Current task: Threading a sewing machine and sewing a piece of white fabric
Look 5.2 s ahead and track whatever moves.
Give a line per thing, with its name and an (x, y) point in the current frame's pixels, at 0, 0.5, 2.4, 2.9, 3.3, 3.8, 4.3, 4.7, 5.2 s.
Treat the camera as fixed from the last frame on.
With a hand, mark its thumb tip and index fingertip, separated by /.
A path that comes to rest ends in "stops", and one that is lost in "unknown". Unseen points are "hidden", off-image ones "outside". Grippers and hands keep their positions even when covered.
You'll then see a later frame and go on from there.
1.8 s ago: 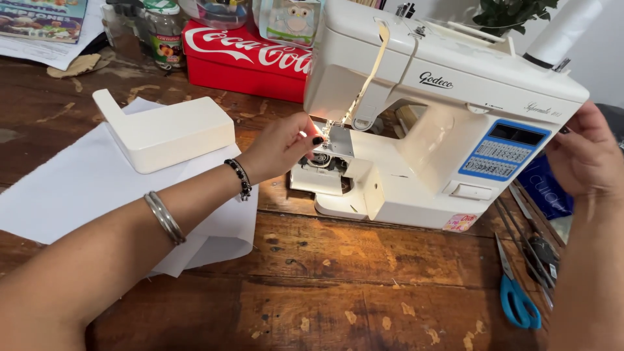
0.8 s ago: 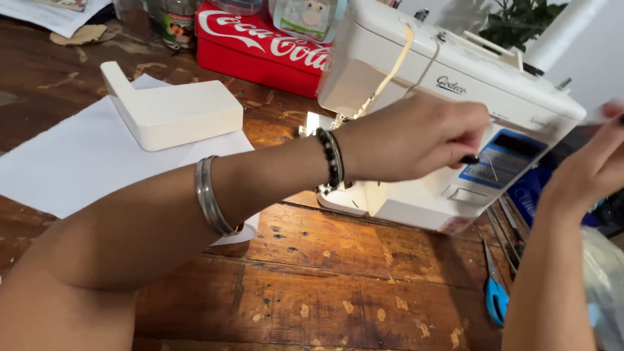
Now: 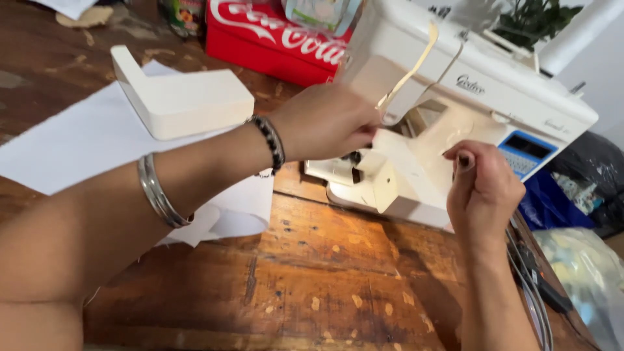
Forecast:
thin white sewing thread: (419, 146) (380, 160) (335, 140) (351, 142) (380, 130) (370, 151) (382, 135) (355, 136) (342, 130)
left hand: (371, 140)/(362, 143) (329, 159)/(341, 139) (328, 148)/(322, 141) (347, 147)/(348, 146) (369, 136)/(397, 124) (345, 128)/(341, 139) (348, 127)/(354, 130) (342, 135)/(348, 119) (336, 139)/(332, 132)
right hand: (456, 150)/(441, 154) (436, 179)/(417, 177) unknown

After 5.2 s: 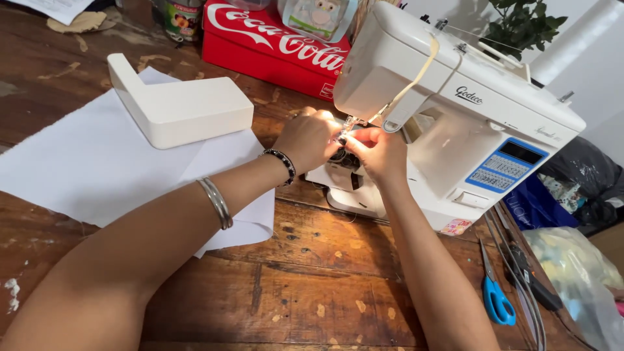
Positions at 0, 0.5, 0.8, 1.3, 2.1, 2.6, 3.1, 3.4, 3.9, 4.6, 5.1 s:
thin white sewing thread: (342, 137) (347, 135) (346, 138) (345, 145) (362, 166) (354, 141) (359, 154) (362, 163) (377, 149) (368, 134) hidden
white hinged bobbin cover: (330, 177) (330, 177) (330, 177) (330, 177) (330, 177) (330, 177) (330, 177) (330, 177) (330, 177) (337, 179) (336, 157)
left hand: (337, 146)/(332, 139) (335, 131)/(331, 133) (335, 141)/(331, 145) (338, 146)/(335, 146) (361, 165)/(358, 164) (344, 141)/(340, 147) (390, 163)/(380, 161) (344, 148)/(363, 138) (318, 160)/(345, 142) (321, 184)/(307, 181) (314, 121)/(298, 125)
right hand: (343, 141)/(350, 137) (362, 139)/(359, 139) (352, 135)/(353, 136) (351, 140)/(354, 140) (360, 150)/(354, 145) (370, 228)/(362, 218) (364, 167)/(358, 161) (381, 205)/(372, 200) (424, 173)/(420, 173) (393, 128)/(394, 129) (408, 173)/(405, 156)

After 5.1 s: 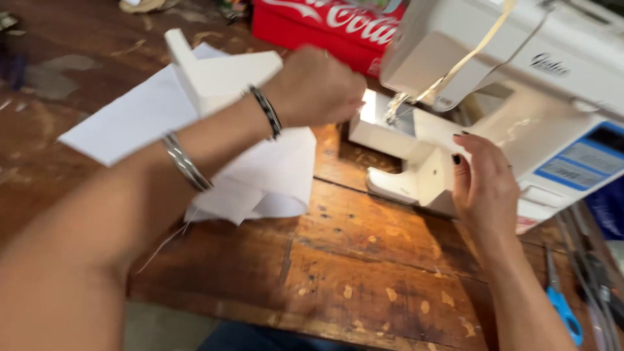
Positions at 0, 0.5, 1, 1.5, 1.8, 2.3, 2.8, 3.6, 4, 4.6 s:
white plastic sewing machine extension table: (224, 80) (258, 82) (391, 155) (398, 158) (391, 156) (379, 150) stops
piece of white fabric: (210, 156) (210, 156) (210, 156) (210, 156) (210, 156) (210, 156) (210, 156) (210, 156) (230, 140) (226, 183)
left hand: (355, 96)/(338, 100) (251, 118)/(250, 58) (358, 188)/(395, 142) (374, 180)/(393, 135) (392, 141)/(373, 90) (381, 111)/(374, 91) (341, 189)/(357, 139) (309, 212)/(291, 206) (249, 160)/(218, 151) (312, 167)/(325, 162)
right hand: (459, 157)/(457, 138) (462, 164)/(458, 144) (544, 152)/(488, 133) (403, 202)/(432, 149) (404, 199)/(431, 149) (403, 197)/(430, 144) (403, 109)/(423, 103) (422, 107)/(429, 101) (433, 151)/(423, 148) (382, 221)/(383, 191)

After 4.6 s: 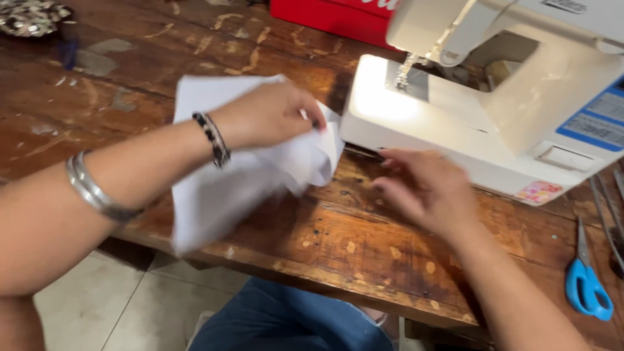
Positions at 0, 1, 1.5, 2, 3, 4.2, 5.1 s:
piece of white fabric: (244, 161) (290, 249) (290, 232) (309, 182) outside (333, 247) (308, 244)
left hand: (310, 130)/(325, 127) (317, 268)/(349, 198) (266, 160)/(265, 160) outside (279, 268)/(264, 292) (252, 169)/(244, 172) (258, 157)/(254, 156)
right hand: (380, 182)/(380, 152) (354, 221)/(365, 208) (362, 194)/(359, 179) (517, 162)/(523, 142) outside (552, 258)/(543, 273) (501, 252)/(501, 250)

